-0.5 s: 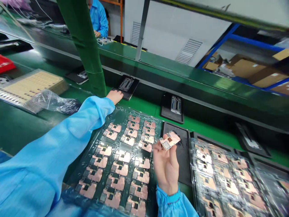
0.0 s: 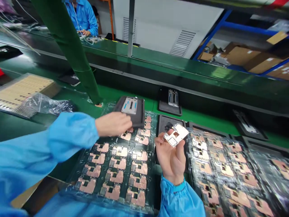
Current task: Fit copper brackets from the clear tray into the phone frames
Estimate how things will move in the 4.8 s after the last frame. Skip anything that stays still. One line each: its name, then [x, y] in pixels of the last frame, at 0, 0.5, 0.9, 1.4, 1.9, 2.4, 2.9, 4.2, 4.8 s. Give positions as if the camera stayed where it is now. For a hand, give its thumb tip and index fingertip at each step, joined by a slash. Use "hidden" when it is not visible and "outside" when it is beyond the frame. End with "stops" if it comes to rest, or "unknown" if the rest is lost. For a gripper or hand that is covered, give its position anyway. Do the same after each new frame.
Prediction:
copper bracket: [176, 135] [168, 133] [144, 130] [128, 131] [128, 131] [129, 131] [131, 132] [134, 122] [146, 83]
black tray with phone frame: [130, 111] [121, 160] [117, 155] [111, 152] [111, 153] [111, 153] [112, 155] [121, 137] [143, 93]
left hand: [128, 125]/[126, 127] [129, 151]/[130, 142] [124, 153]/[130, 149] [123, 163]/[130, 161] [122, 162]/[131, 161] [121, 161]/[131, 160] [120, 157]/[130, 152] [120, 121]/[116, 118] [139, 85]/[136, 83]
right hand: [183, 137]/[176, 131] [171, 137]/[167, 131] [144, 134]/[145, 129] [128, 136]/[124, 132] [128, 136]/[124, 133] [128, 136]/[125, 134] [137, 139]/[127, 133] [175, 135]/[173, 135] [175, 134]/[176, 136]

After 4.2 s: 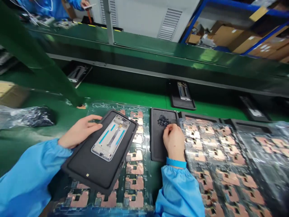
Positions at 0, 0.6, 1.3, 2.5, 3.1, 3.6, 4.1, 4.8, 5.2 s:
copper bracket: [122, 122] [132, 75] hidden hidden hidden hidden hidden hidden hidden
copper bracket: hidden hidden [98, 127] [107, 162] [106, 162] [105, 162] [118, 141] [155, 131] [159, 132]
black tray with phone frame: [103, 148] [130, 87] [157, 93] stops
black tray with phone frame: [76, 75] [76, 75] [76, 75] [76, 75] [76, 75] [76, 75] [76, 75] [94, 80] [109, 86]
left hand: [105, 124]/[102, 119] [125, 78]/[122, 76] [94, 127]/[95, 127] [106, 150]/[112, 145] [107, 153]/[113, 147] [106, 150]/[110, 146] unknown
right hand: [167, 128]/[166, 128] [167, 128]/[169, 129] [147, 133]/[147, 133] [108, 160]/[117, 153] [107, 161]/[116, 156] [107, 159]/[114, 154] [113, 169]/[128, 142] [162, 130]/[155, 126] [168, 131]/[161, 128]

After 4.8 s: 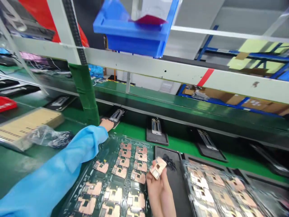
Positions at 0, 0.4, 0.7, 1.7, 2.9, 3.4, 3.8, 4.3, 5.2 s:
copper bracket: [158, 168] [161, 168] [168, 167] [126, 161] [125, 160] [126, 161] [127, 163] [127, 164] [135, 143]
black tray with phone frame: [114, 117] [125, 123] [117, 170] [107, 189] [108, 196] [109, 198] [110, 201] [107, 200] [120, 160]
left hand: [116, 126]/[116, 121] [124, 133]/[125, 130] [115, 214]/[118, 208] [114, 197]/[126, 191] [115, 204]/[128, 201] [114, 201]/[128, 194] [124, 175]/[129, 161] [101, 172]/[103, 161] [115, 145]/[112, 141]
right hand: [164, 167]/[158, 162] [168, 167]/[162, 163] [175, 167]/[170, 163] [125, 167]/[122, 160] [124, 165]/[120, 160] [127, 170]/[120, 162] [148, 163]/[143, 155] [173, 177]/[171, 177] [169, 168]/[168, 168]

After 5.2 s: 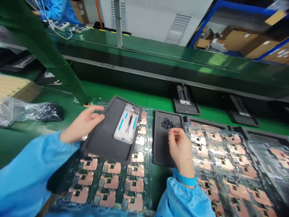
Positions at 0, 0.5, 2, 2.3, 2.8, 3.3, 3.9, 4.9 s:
copper bracket: [133, 110] [135, 78] hidden hidden hidden hidden hidden hidden
copper bracket: [96, 134] [96, 134] [116, 152] [118, 154] [116, 154] [137, 138] [134, 136] [134, 135]
black tray with phone frame: [115, 130] [129, 87] [122, 92] stops
black tray with phone frame and tape: [49, 77] [49, 77] [49, 77] [49, 77] [49, 77] [49, 77] [49, 77] [23, 74]
left hand: [107, 115]/[105, 110] [125, 80]/[122, 78] [112, 149]/[122, 137] [112, 152]/[123, 141] [111, 147]/[118, 136] [86, 129]/[94, 122] [61, 101]/[64, 98] [1, 76]/[5, 74]
right hand: [171, 132]/[169, 132] [166, 133]/[166, 134] [120, 150]/[122, 147] [119, 154]/[121, 149] [117, 156]/[119, 146] [144, 133]/[135, 130] [136, 128]/[134, 133] [135, 134]/[131, 134]

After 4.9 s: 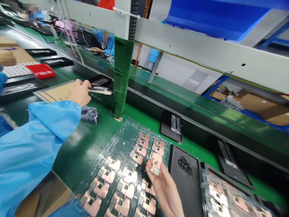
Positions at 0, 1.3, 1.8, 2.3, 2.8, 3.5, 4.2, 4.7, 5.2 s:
copper bracket: [155, 163] [156, 155] [130, 154] [130, 156] [130, 156] [132, 156] [133, 158] [129, 157] [151, 122]
black tray with phone frame and tape: [99, 90] [120, 194] [120, 183] [122, 184] [121, 184] [121, 191] [127, 195] [127, 194] [142, 136]
left hand: [91, 89]/[91, 87] [130, 167]/[131, 158] [128, 190]/[132, 190] [127, 191]/[131, 189] [127, 191]/[130, 190] [127, 170]/[132, 161] [129, 161]/[131, 154] [113, 169]/[108, 167] [140, 120]/[136, 118]
right hand: [162, 163]/[156, 161] [158, 156]/[156, 151] [132, 159]/[127, 153] [130, 163]/[127, 155] [130, 163]/[127, 155] [151, 170]/[138, 157] [182, 192]/[176, 181] [184, 174]/[182, 176] [185, 173]/[184, 174]

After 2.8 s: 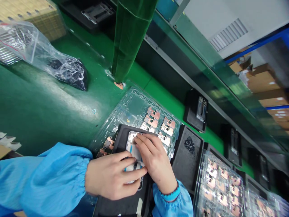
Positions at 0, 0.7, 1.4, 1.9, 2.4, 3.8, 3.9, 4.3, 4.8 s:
copper bracket: [138, 139] [142, 143] [143, 145] [136, 137] [173, 97] hidden hidden hidden hidden
copper bracket: [109, 143] [109, 143] [109, 143] [109, 143] [109, 143] [132, 144] [134, 144] [143, 156] [140, 151]
black tray with phone frame and tape: [128, 174] [131, 192] [141, 202] [137, 188] [161, 121] [193, 106] stops
left hand: [136, 183]/[139, 180] [136, 160]/[142, 149] [138, 151]/[141, 140] [116, 153]/[110, 150] [159, 94]/[153, 88] unknown
right hand: [138, 148]/[133, 138] [167, 163]/[153, 150] [196, 183]/[190, 170] [190, 154]/[187, 154] [191, 152]/[188, 152] [194, 162]/[195, 161] [194, 165]/[196, 166] [164, 169]/[170, 169] [161, 166]/[154, 173]

